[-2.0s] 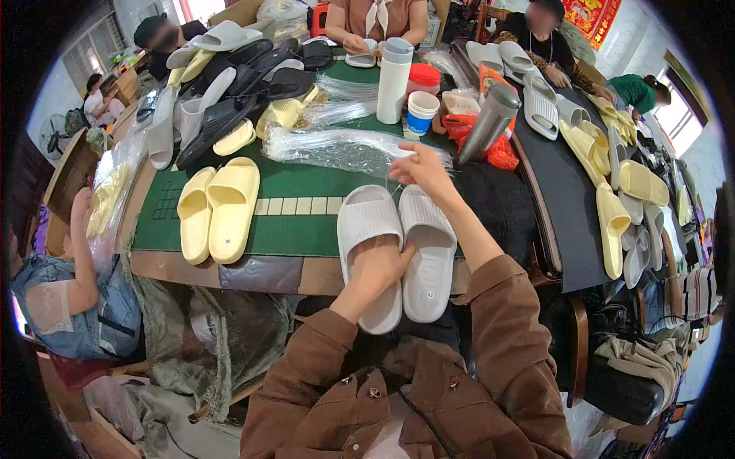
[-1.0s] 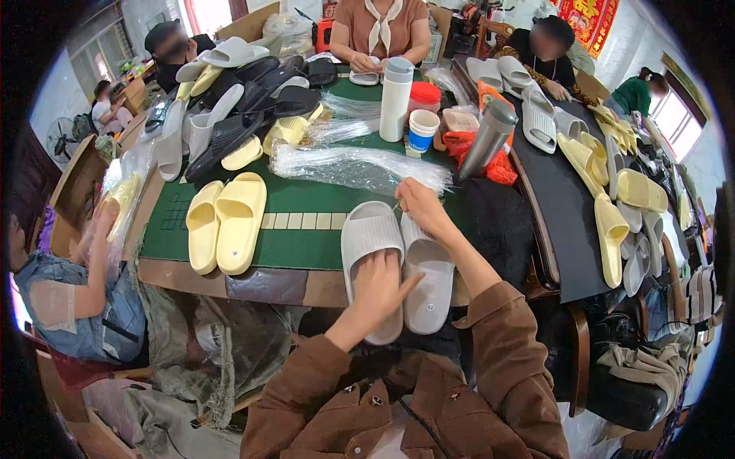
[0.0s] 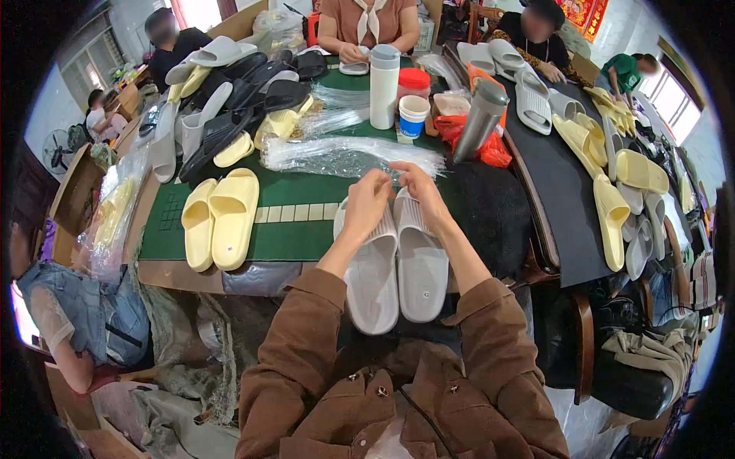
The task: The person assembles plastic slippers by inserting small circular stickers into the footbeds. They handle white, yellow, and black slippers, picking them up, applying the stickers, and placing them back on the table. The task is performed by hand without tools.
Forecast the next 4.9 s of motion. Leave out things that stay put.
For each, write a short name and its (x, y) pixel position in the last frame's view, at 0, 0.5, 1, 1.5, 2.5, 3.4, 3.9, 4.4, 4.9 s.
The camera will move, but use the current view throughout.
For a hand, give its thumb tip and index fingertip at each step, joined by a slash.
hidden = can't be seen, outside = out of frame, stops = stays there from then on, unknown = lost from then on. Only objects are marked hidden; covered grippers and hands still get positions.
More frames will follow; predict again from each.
pair of yellow slippers: (622, 203) (622, 203) (622, 203) (622, 203) (622, 203) (622, 203) (614, 204) (580, 237) (587, 235)
left hand: (388, 182)/(388, 184) (387, 185)/(387, 186) (388, 186)/(388, 184) (387, 184)/(386, 181) (379, 191)/(383, 188) stops
right hand: (405, 176)/(392, 167) (403, 175)/(395, 174) (401, 177)/(393, 176) (394, 184)/(386, 175) (413, 167)/(399, 174) (616, 215)/(621, 213) (604, 210)/(608, 207) (580, 225)/(582, 227) (591, 232)/(597, 226)

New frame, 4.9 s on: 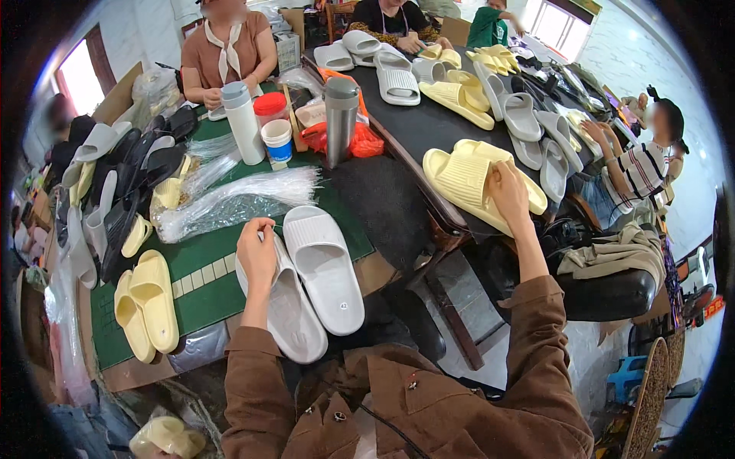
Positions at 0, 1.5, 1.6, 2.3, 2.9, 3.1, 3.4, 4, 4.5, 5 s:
pair of light gray slippers: (302, 283) (296, 281) (299, 278) (272, 284) (193, 302) (177, 307) stops
pair of yellow slippers: (482, 184) (470, 182) (476, 181) (479, 175) (476, 175) (474, 176) (464, 182) (423, 198) (297, 270) (277, 279)
left hand: (266, 227)/(269, 223) (311, 294)/(301, 271) (317, 296)/(306, 273) (285, 288)/(272, 270) (195, 304)/(186, 286) (179, 309)/(170, 291) (173, 311)/(166, 293) (176, 308)/(163, 290) (216, 290)/(197, 270) (256, 270)/(239, 250)
right hand: (492, 177)/(495, 169) (489, 173)/(490, 160) (494, 174)/(494, 159) (494, 170)/(497, 153) (494, 169)/(497, 151) (494, 173)/(495, 155) (480, 174)/(486, 170) (441, 180)/(451, 185) (294, 250)/(315, 247) (281, 274)/(286, 268)

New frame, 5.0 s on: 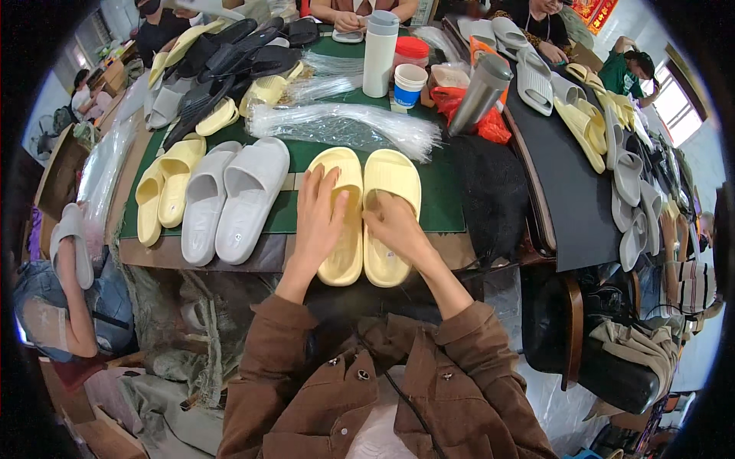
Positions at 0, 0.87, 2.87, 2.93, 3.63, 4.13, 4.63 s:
thin clear plastic tie: hidden (453, 168) hidden hidden (406, 293) (402, 305) hidden
left hand: (345, 198)/(335, 171) (379, 221)/(344, 177) unknown
right hand: (368, 213)/(374, 209) (492, 98)/(481, 88) (428, 154)/(433, 154) (424, 150)/(429, 151) (428, 266)/(425, 260) (431, 222)/(424, 216) (395, 216)/(397, 195)

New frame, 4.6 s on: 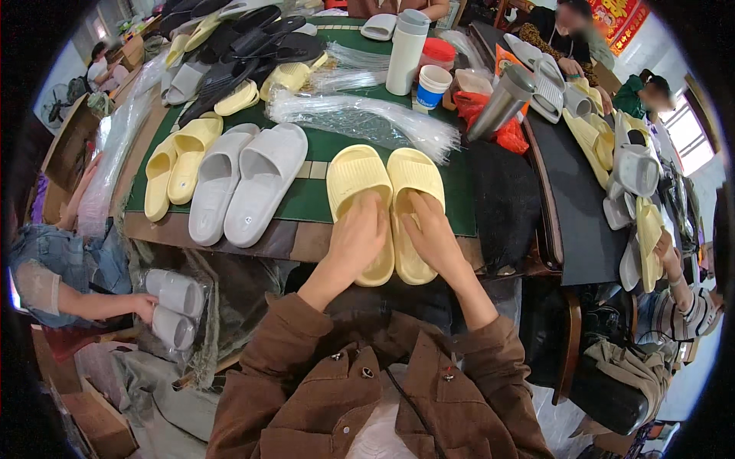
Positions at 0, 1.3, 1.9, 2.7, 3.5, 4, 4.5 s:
thin clear plastic tie: hidden hidden hidden (405, 142) (398, 147) (380, 150) (395, 151)
left hand: (380, 212)/(377, 200) (403, 205)/(393, 192) (405, 208)/(385, 189) (404, 194)/(387, 191) (402, 195)/(385, 198) (403, 197)/(384, 190) (405, 217)/(390, 197)
right hand: (408, 214)/(412, 194) (404, 192)/(398, 205) (403, 192)/(394, 206) (418, 142)/(411, 135) (407, 132)/(403, 135) (382, 142)/(378, 139) (400, 143)/(394, 140)

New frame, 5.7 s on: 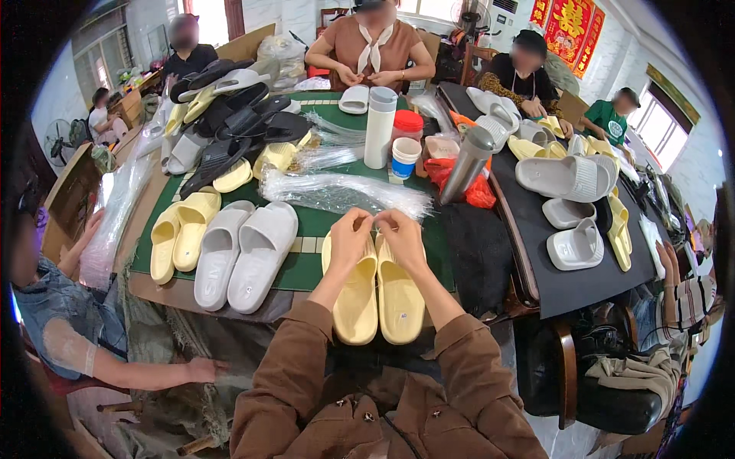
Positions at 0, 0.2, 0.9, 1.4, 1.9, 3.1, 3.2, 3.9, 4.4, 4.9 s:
right hand: (382, 222)/(381, 218) (383, 221)/(381, 218) (382, 223)/(378, 217) (380, 223)/(379, 219) (380, 223)/(379, 222) (382, 215)/(375, 216) (397, 204)/(390, 204) (562, 223)/(558, 219) (568, 220)/(573, 219) (569, 216)/(576, 222)

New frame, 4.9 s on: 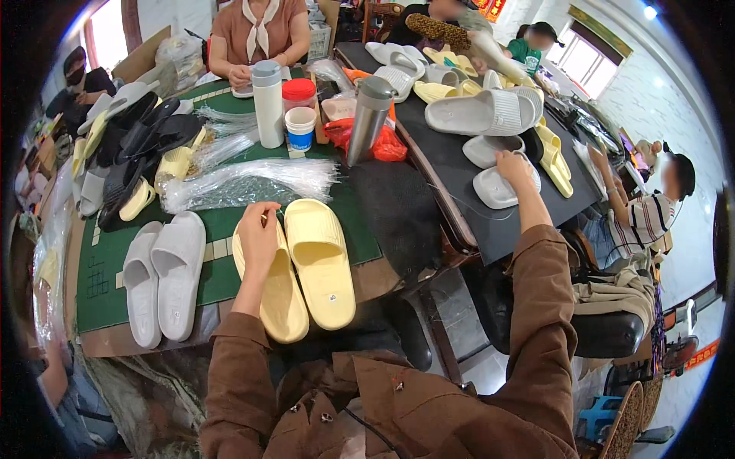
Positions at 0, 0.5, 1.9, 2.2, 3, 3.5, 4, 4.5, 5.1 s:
pair of yellow slippers: (295, 270) (295, 270) (226, 264) (164, 273) (140, 283) (143, 276) stops
pair of light gray slippers: (502, 171) (513, 185) (537, 229) (547, 221) (326, 277) (284, 273) (289, 269) stops
left hand: (271, 210)/(275, 207) (272, 211)/(277, 207) (241, 272)/(228, 247) (169, 278)/(160, 258) (169, 269)/(165, 257) (283, 263)/(270, 233) (305, 253)/(296, 222) (300, 260)/(297, 230) (294, 249)/(289, 225)
right hand: (496, 152)/(504, 157) (516, 162)/(519, 165) (546, 220)/(545, 216) (559, 212)/(557, 206) (348, 251)/(348, 246) (327, 274)/(303, 255) (354, 124)/(336, 117) (329, 158)/(318, 157) (322, 184)/(318, 179)

